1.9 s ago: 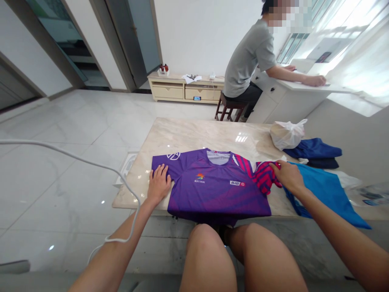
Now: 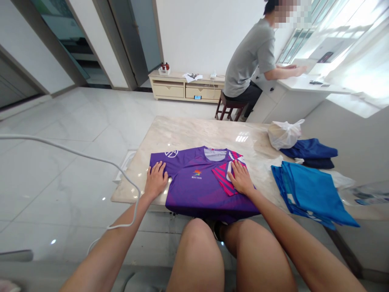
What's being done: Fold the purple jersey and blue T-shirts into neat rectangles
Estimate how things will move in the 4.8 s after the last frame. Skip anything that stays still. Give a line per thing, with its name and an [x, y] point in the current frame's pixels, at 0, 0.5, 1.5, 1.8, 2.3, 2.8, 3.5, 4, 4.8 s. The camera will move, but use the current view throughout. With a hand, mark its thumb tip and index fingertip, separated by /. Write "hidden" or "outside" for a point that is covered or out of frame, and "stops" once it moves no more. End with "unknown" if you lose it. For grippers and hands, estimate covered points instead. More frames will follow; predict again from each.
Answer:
right hand: [229, 172]/[231, 162] [229, 172]/[231, 162] [229, 172]/[231, 161] [229, 172]/[231, 162] [229, 172]/[231, 162] [229, 172]/[231, 162] [251, 176]/[250, 169] stops

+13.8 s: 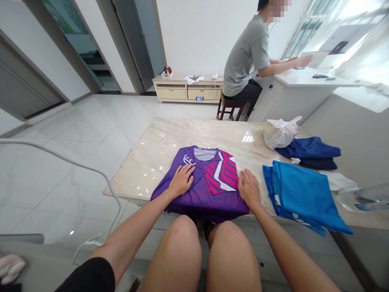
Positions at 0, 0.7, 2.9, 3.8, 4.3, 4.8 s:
purple jersey: [201, 182] [201, 182] [204, 162] [202, 180] [205, 174] [207, 159]
left hand: [192, 177]/[196, 168] [192, 177]/[196, 168] [183, 119]/[179, 119] [163, 188]/[169, 190] [182, 175]/[182, 164] [185, 160]/[185, 152]
right hand: [240, 177]/[240, 172] [240, 177]/[240, 172] [237, 116]/[240, 119] [249, 197]/[240, 195] [223, 182]/[223, 171] [221, 167]/[223, 158]

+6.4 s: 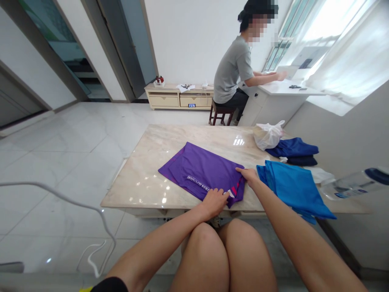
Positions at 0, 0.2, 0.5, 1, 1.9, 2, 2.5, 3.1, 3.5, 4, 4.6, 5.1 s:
purple jersey: [205, 172] [205, 173] [202, 177] [192, 177] stops
left hand: [228, 203]/[228, 198] [226, 201]/[227, 199] [221, 189]/[220, 191] [180, 172]/[179, 172] [169, 174]/[171, 168] [169, 174]/[170, 168] [169, 173]/[170, 171] [170, 175]/[170, 177] stops

